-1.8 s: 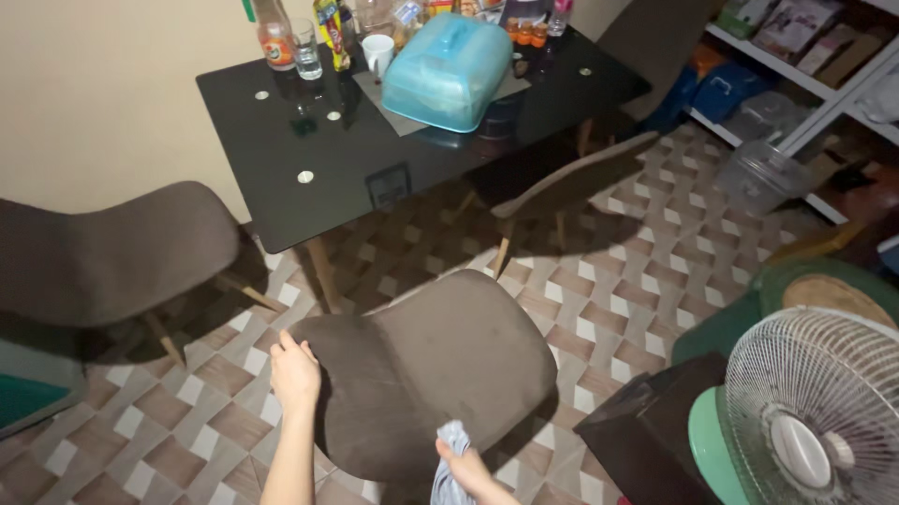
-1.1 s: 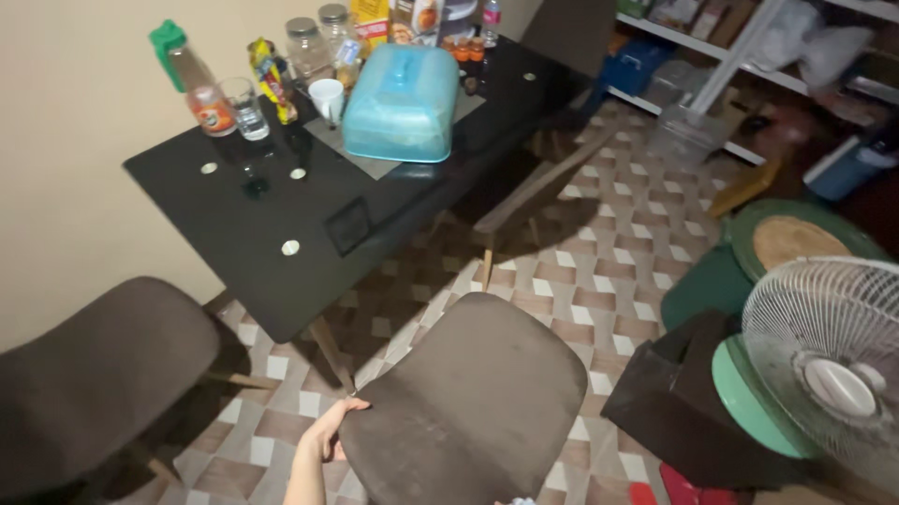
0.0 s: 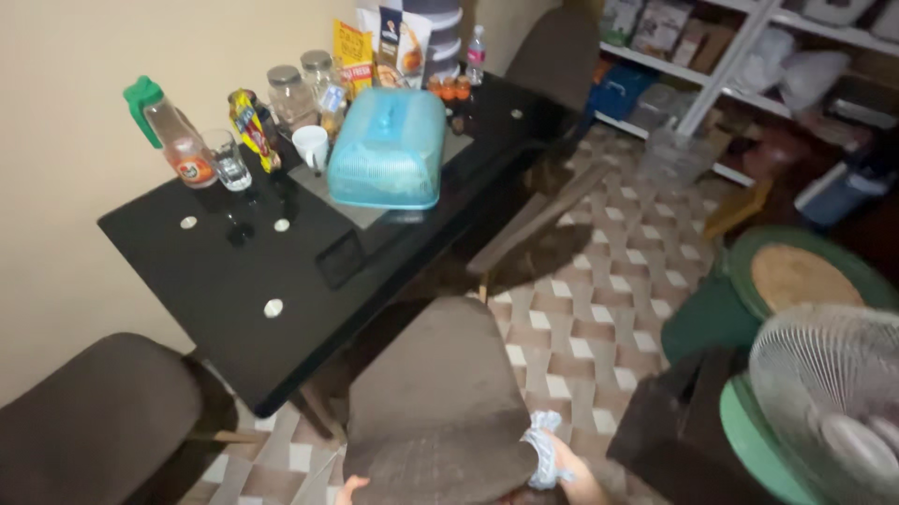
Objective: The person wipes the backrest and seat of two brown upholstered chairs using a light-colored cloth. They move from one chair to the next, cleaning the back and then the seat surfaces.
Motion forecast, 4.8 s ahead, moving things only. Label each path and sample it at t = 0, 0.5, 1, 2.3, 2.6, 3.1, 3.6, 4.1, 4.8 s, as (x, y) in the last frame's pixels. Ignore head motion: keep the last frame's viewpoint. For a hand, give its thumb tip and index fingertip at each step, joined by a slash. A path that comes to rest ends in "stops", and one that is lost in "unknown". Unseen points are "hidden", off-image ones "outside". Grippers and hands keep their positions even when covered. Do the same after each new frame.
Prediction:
light blue-white cloth: (542, 449) (554, 319) (517, 283) (463, 314) (370, 353) (208, 418) (98, 449) (123, 460) outside
brown upholstered chair: (435, 414) (460, 348) (462, 314) (438, 312) stops
brown upholstered chair: (84, 428) (84, 428) (84, 428) (84, 428) (84, 428) (84, 428) (84, 428) (98, 453) (109, 463)
left hand: (375, 461)/(393, 444) (426, 387)/(434, 375) (406, 350)/(417, 350) (389, 356)/(399, 355) (267, 430)/(278, 423) outside outside outside outside
right hand: (551, 462)/(528, 429) (535, 303)/(526, 307) (503, 281)/(504, 278) (457, 315)/(487, 278) (357, 357)/(382, 322) (198, 430)/(212, 390) (89, 470)/(99, 425) (97, 474)/(107, 431) outside/(138, 496)

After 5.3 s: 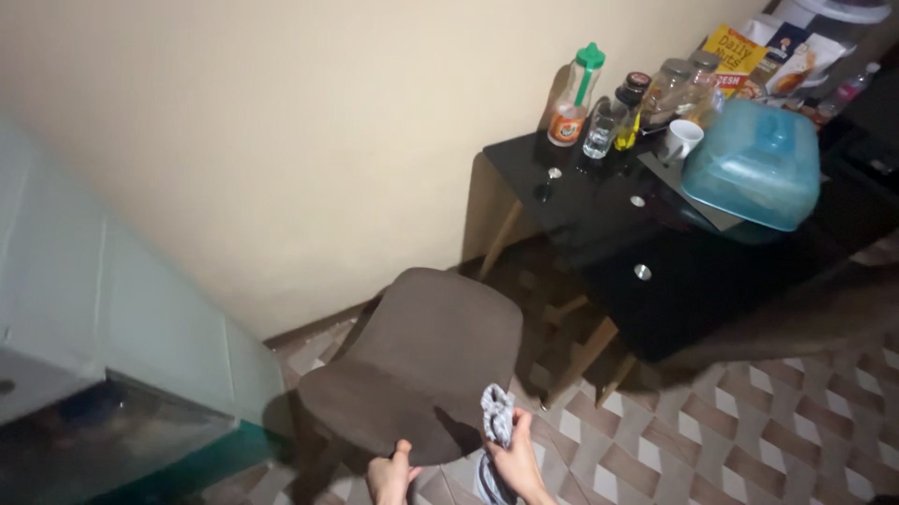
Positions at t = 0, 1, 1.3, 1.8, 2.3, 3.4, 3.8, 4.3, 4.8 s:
light blue-white cloth: (496, 425) (433, 446) (417, 459) outside outside outside outside outside outside
brown upholstered chair: (414, 372) (432, 374) (422, 378) (431, 404) (430, 412) (439, 409) (438, 406) (445, 411) (448, 409)
left hand: (406, 434)/(412, 456) (392, 441)/(391, 436) (386, 442)/(391, 447) (362, 467)/(365, 462) (361, 479)/(365, 476) (358, 459)/(308, 437) (352, 462)/(306, 438) (378, 468)/(386, 472) (370, 466)/(378, 458)
right hand: (487, 435)/(508, 410) (418, 462)/(436, 435) (418, 487)/(420, 453) outside/(389, 499) outside outside outside outside outside

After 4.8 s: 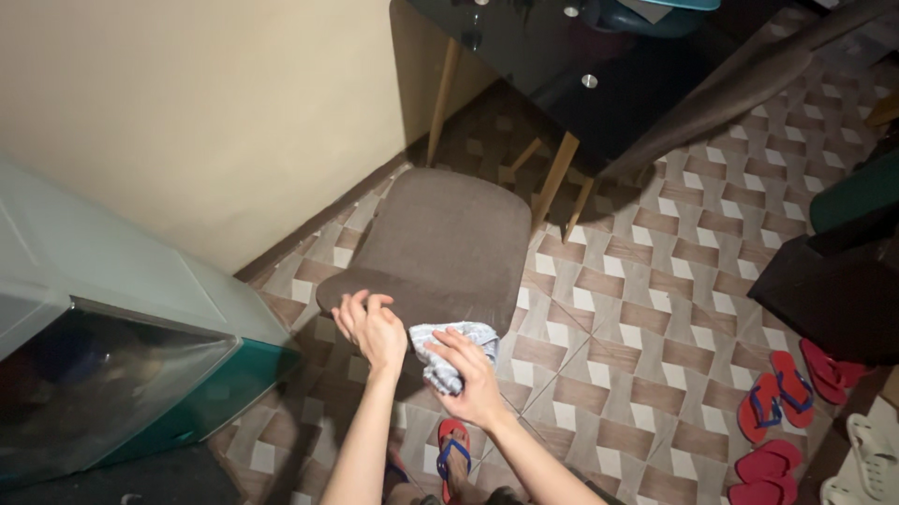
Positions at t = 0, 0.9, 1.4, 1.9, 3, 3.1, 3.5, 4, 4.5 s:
light blue-white cloth: (449, 351) (449, 347) (445, 349) (447, 352) (428, 355) (408, 346) (427, 348) (405, 343) (434, 346)
brown upholstered chair: (433, 261) (433, 266) (432, 260) (430, 272) (426, 271) (426, 269) (430, 269) (426, 272) (410, 265)
left hand: (382, 310)/(386, 302) (377, 312)/(378, 300) (392, 303)/(397, 305) (355, 310)/(361, 292) (353, 303)/(367, 289) (355, 301)/(367, 288) (355, 301)/(368, 288) (356, 296)/(352, 286) (360, 311)/(341, 287)
right hand: (439, 381)/(436, 348) (433, 389)/(420, 338) (416, 385)/(415, 340) (431, 371)/(431, 331) (419, 379)/(401, 332) (388, 376)/(377, 322) (420, 369)/(399, 326) (388, 376)/(371, 320) (424, 370)/(400, 324)

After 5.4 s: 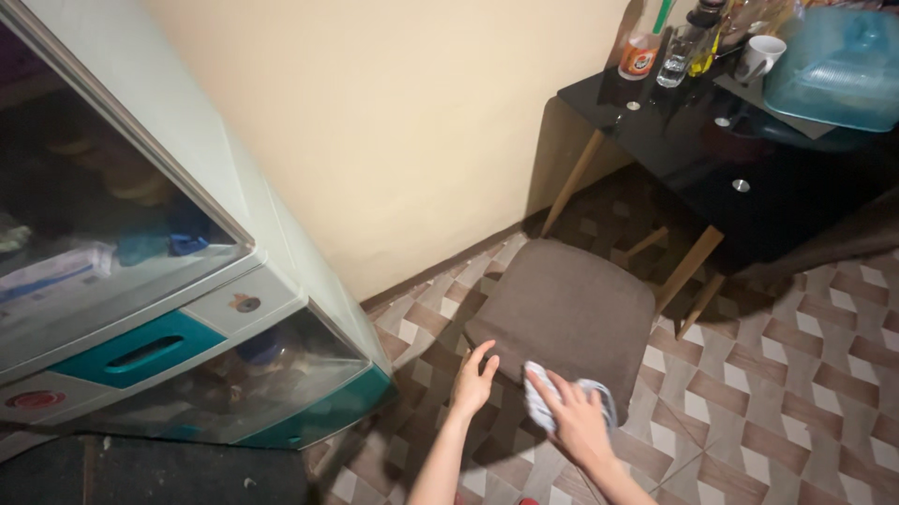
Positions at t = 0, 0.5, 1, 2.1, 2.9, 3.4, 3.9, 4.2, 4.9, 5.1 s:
light blue-white cloth: (562, 397) (541, 388) (573, 406) (581, 425) (645, 462) (612, 442) (551, 416) (521, 402) (515, 398) (533, 420)
left hand: (497, 357)/(492, 340) (501, 362)/(499, 346) (509, 363)/(490, 338) (513, 369)/(496, 339) (519, 371)/(503, 341) (518, 369)/(503, 342) (478, 364)/(487, 358) (464, 354)/(473, 350) (466, 356)/(477, 351) (483, 371)/(493, 363)
right hand: (551, 434)/(532, 371) (531, 410)/(508, 358) (554, 414)/(541, 372) (559, 435)/(551, 390) (622, 464)/(620, 418) (580, 465)/(586, 406) (521, 429)/(527, 371) (494, 408)/(502, 360) (488, 392)/(500, 356) (509, 425)/(518, 375)

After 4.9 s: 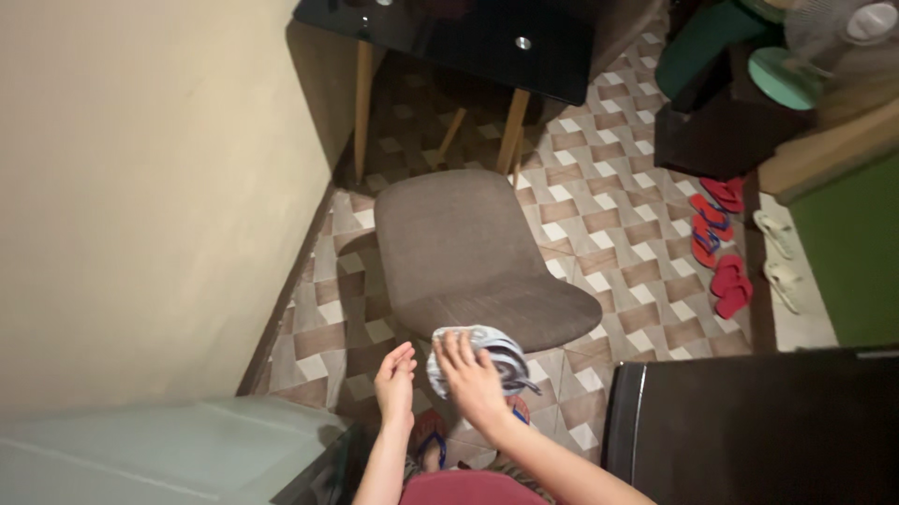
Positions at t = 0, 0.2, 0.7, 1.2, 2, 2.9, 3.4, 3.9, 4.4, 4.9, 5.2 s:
light blue-white cloth: (480, 359) (513, 365) (520, 367) (544, 363) (584, 352) (587, 334) (593, 328) (592, 329) (595, 331) (594, 327) (592, 320)
brown upholstered chair: (471, 271) (471, 271) (473, 275) (474, 278) (475, 279) (483, 279) (498, 282) (482, 286) (484, 286) (494, 283) (499, 283)
left hand: (404, 358)/(408, 345) (432, 359)/(433, 344) (464, 366)/(461, 342) (474, 365)/(459, 343) (465, 368)/(462, 342) (555, 359)/(552, 339) (563, 360)/(557, 341) (559, 357)/(540, 328) (572, 347)/(545, 321) (576, 351)/(554, 325) (587, 345)/(551, 322)
right hand: (455, 374)/(440, 337) (497, 385)/(474, 342) (481, 401)/(478, 347) (515, 400)/(500, 351) (563, 380)/(545, 342) (582, 363)/(565, 333) (588, 350)/(576, 326) (590, 354)/(574, 330) (589, 350)/(576, 329) (591, 349)/(577, 329) (597, 342)/(580, 324)

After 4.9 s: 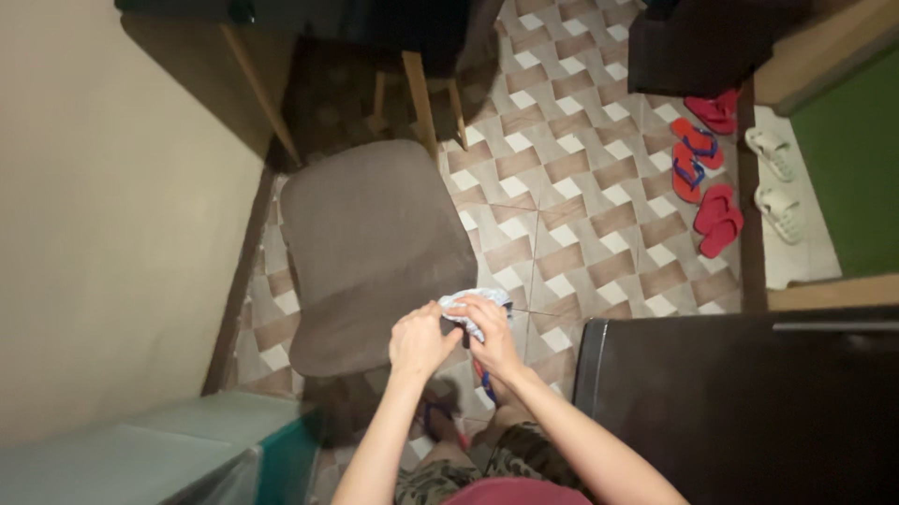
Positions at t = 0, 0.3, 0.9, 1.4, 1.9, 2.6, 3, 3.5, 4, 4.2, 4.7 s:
light blue-white cloth: (475, 306) (478, 296) (484, 284) (486, 292) (495, 300) (488, 288) (484, 276) (484, 283) (477, 272) stops
left hand: (459, 333)/(437, 307) (469, 326)/(435, 304) (472, 319)/(438, 305) (472, 316)/(439, 302) (474, 317)/(440, 304) (471, 316)/(440, 302) (471, 317)/(440, 304) (471, 321)/(448, 301) (465, 306)/(454, 290) stops
right hand: (474, 329)/(453, 311) (486, 318)/(463, 302) (493, 296)/(469, 287) (498, 305)/(474, 294) (504, 318)/(482, 300) (504, 298)/(479, 277) (498, 281)/(475, 267) (498, 292)/(472, 275) (489, 279)/(467, 268) (497, 290)/(473, 279) (493, 273)/(472, 268)

